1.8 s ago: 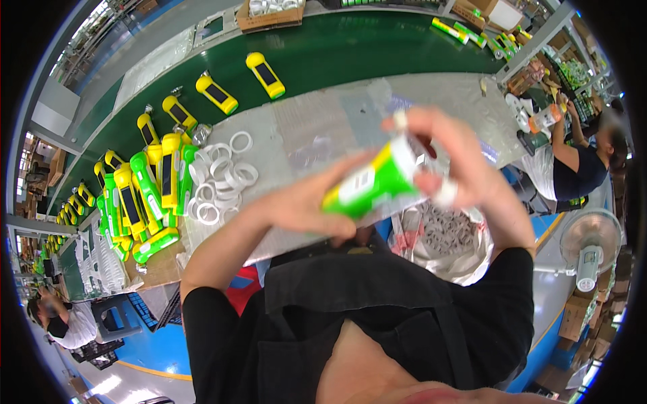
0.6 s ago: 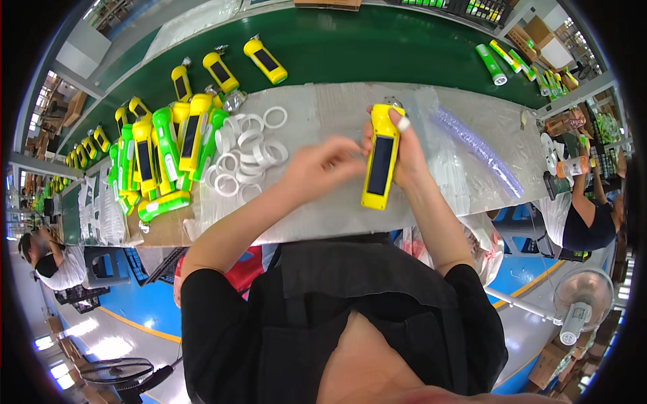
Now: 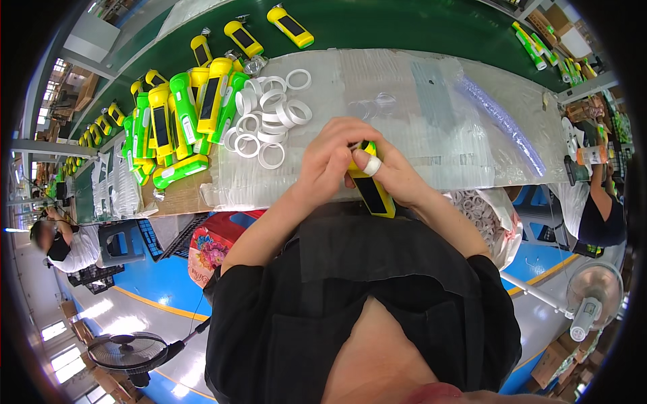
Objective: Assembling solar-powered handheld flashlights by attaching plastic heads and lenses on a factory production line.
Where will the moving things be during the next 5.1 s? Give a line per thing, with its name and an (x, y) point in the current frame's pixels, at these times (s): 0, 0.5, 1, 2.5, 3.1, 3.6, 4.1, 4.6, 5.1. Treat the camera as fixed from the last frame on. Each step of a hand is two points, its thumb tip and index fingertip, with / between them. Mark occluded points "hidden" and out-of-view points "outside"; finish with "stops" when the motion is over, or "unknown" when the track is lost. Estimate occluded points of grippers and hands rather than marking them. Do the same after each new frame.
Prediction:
yellow and green solar flashlight: (371, 182) (407, 165) (402, 157) (415, 120) (428, 130) (423, 131) (427, 133) (445, 186) (452, 14)
yellow and green solar flashlight: (290, 26) (290, 26) (290, 26) (290, 26) (290, 26) (290, 26) (290, 26) (290, 26) (324, 16)
white plastic head ring: (298, 79) (298, 79) (298, 79) (390, 84) (434, 98) (432, 92) (438, 95) (490, 158) (473, 27)
clear round lens: hidden hidden (388, 131) hidden (422, 94) hidden hidden hidden hidden
left hand: (359, 147)/(373, 134) (358, 121)/(351, 93) (374, 137)/(385, 110) (390, 118)/(384, 91) (423, 127)/(417, 95) (427, 116)/(419, 89) (429, 112)/(423, 86) (447, 183)/(448, 166) (358, 36)/(344, 20)
right hand: (355, 153)/(343, 139) (415, 123)/(394, 114) (388, 133)/(373, 122) (384, 103)/(380, 78) (432, 107)/(418, 75) (412, 95)/(435, 76) (429, 92)/(429, 68) (475, 144)/(448, 108) (473, 19)/(478, 25)

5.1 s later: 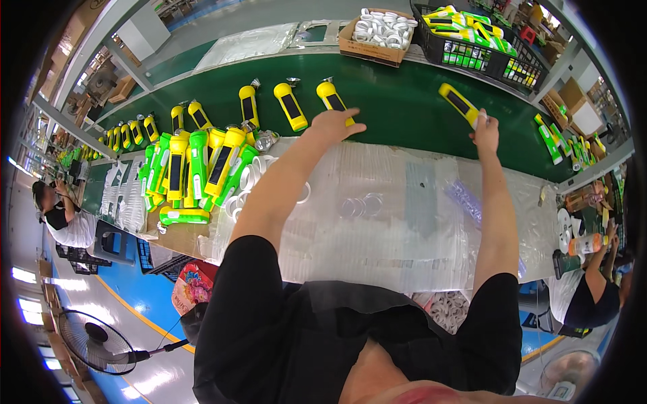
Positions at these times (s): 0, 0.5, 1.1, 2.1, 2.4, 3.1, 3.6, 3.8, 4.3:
yellow and green solar flashlight: (463, 106) (532, 140) stops
yellow and green solar flashlight: (336, 104) (391, 199) (345, 297) (378, 284) (373, 283) (389, 251) (386, 247) (387, 249) (397, 260)
white plastic head ring: (481, 121) (541, 153) stops
white plastic head ring: (302, 192) (302, 192) (302, 192) (302, 192) (302, 192) (304, 191) (374, 206) (381, 210) (408, 224)
clear round lens: hidden hidden hidden (346, 201) (373, 241) (398, 207) (389, 211) (394, 211) (408, 214)
left hand: (366, 125)/(358, 106) (378, 238)/(389, 217) (331, 236)/(346, 221) (350, 213)/(347, 187) (364, 248)/(378, 223) (316, 192)/(320, 162) (370, 220)/(363, 195) (377, 231)/(380, 205) (398, 241)/(405, 211)
right hand: (482, 112)/(487, 117) (400, 155)/(386, 161) (336, 273)/(332, 250) (390, 236)/(374, 222) (372, 245)/(362, 227) (396, 214)/(389, 191) (378, 218)/(379, 193) (381, 219)/(379, 193) (414, 228)/(419, 198)

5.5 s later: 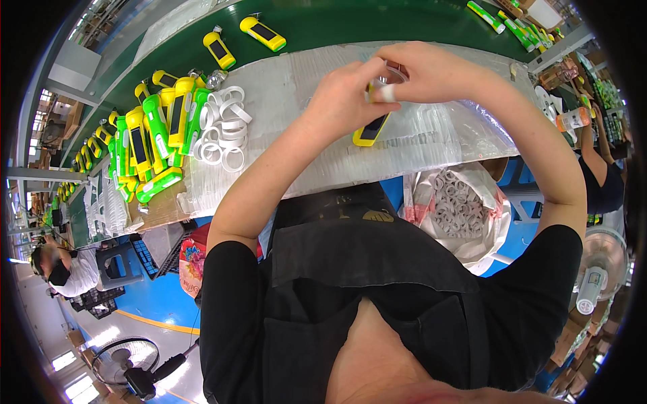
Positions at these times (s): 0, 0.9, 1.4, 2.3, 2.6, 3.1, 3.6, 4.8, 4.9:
yellow and green solar flashlight: (375, 116) (373, 120) (379, 117) outside outside stops
yellow and green solar flashlight: (263, 33) (263, 33) (263, 33) (274, 27) (306, 21) (342, 144) (307, 171) (283, 164) (276, 165)
white plastic head ring: (388, 81) (383, 84) (395, 84) (419, 0) outside outside hidden hidden hidden
left hand: (393, 106)/(385, 78) (393, 102)/(380, 78) (395, 112)/(385, 70) (310, 40)/(295, 29) (330, 55)/(324, 39) (328, 84)/(335, 78) (295, 141)/(316, 125) (288, 145)/(303, 125) (289, 140)/(301, 122)
right hand: (383, 91)/(400, 76) (381, 90)/(398, 69) (391, 92)/(393, 69) (419, 7)/(430, 8) (384, 16)/(386, 22) (342, 126)/(322, 129) (300, 143)/(294, 132) (293, 143)/(285, 134) (293, 137)/(284, 129)

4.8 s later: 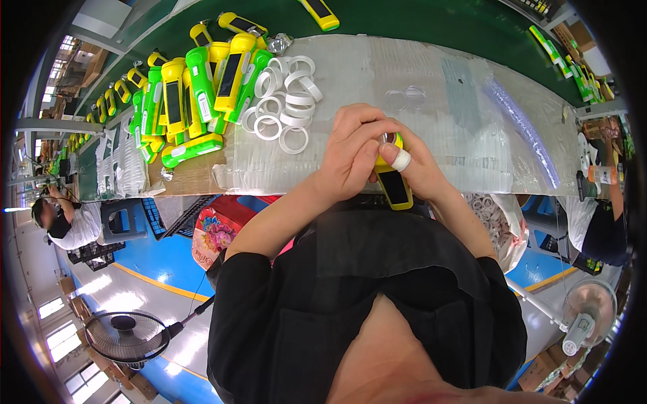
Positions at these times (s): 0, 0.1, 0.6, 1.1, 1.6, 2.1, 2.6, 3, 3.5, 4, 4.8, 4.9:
yellow and green solar flashlight: (392, 176) (387, 175) (391, 122) (390, 131) (406, 130) (410, 135) (410, 143) (412, 146) stops
white plastic head ring: hidden hidden hidden (380, 89) (416, 102) (423, 109) (420, 123) (423, 134) (422, 136) stops
clear round lens: (387, 137) (388, 130) (392, 96) (404, 99) (417, 102) (423, 109) (420, 124) (424, 135) (423, 138) stops
left hand: (377, 145)/(394, 126) (377, 139)/(392, 122) (321, 94)/(321, 77) (381, 120)/(383, 92) (406, 134)/(414, 97) (421, 136)/(423, 108) (414, 149)/(423, 121) (417, 157)/(427, 130) (413, 159)/(424, 133) stops
right hand: (382, 144)/(366, 128) (383, 137)/(366, 122) (381, 106)/(376, 84) (380, 109)/(374, 84) (424, 119)/(417, 77) (419, 129)/(432, 97) (427, 109)/(423, 101) (431, 112)/(426, 119) (431, 114)/(427, 123) (423, 111)/(428, 124) (444, 126)/(432, 114) (447, 133)/(437, 104)

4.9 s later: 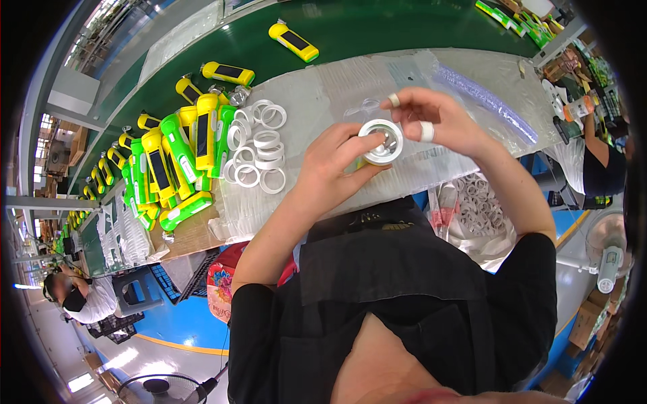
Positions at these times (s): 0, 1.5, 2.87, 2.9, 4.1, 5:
yellow and green solar flashlight: (375, 154) (372, 157) (373, 151) (374, 152) hidden (366, 142)
white plastic head ring: hidden hidden (338, 119) (346, 127) (310, 87) (358, 121)
clear round lens: (381, 142) (371, 139) (372, 140) (375, 141) hidden (357, 118)
right hand: (401, 127)/(385, 106) (362, 161)/(370, 129) (360, 167)/(368, 125) (361, 167)/(369, 125) unknown

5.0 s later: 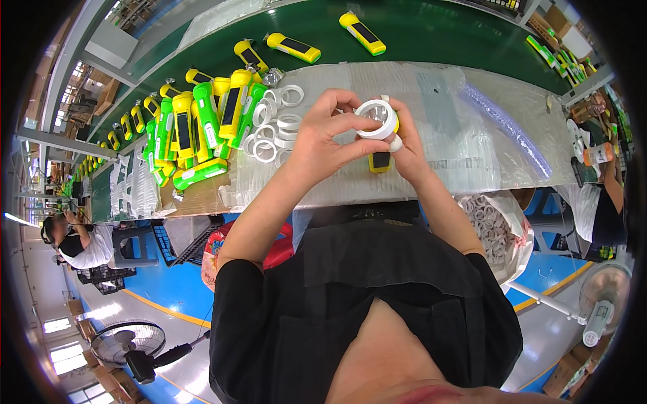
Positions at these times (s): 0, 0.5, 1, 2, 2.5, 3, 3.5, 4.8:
yellow and green solar flashlight: (380, 141) (382, 143) (384, 143) (377, 143) (366, 169) (345, 1) (374, 17) (374, 17)
yellow and green solar flashlight: (362, 33) (362, 33) (362, 33) (362, 33) (362, 33) (381, 32) (410, 55) (395, 166)
white plastic head ring: (375, 119) (381, 118) (389, 119) (386, 114) (350, 132) (336, 4) (370, 29) (370, 29)
clear round lens: (376, 118) (381, 118) (389, 118) (386, 114) (356, 134) (334, 4) (369, 29) (369, 29)
left hand: (380, 149)/(378, 123) (382, 149)/(380, 123) (399, 147)/(386, 123) (394, 143)/(381, 119) (377, 145)/(374, 122) (348, 1)/outside (400, 40)/(401, 43) (381, 128)/(376, 105)
right hand: (377, 130)/(376, 99) (404, 124)/(395, 80) (409, 136)/(395, 112) (384, 133)/(394, 95) (369, 206)/(365, 198) (372, 41)/(382, 18) (398, 73)/(413, 47) (396, 144)/(385, 134)

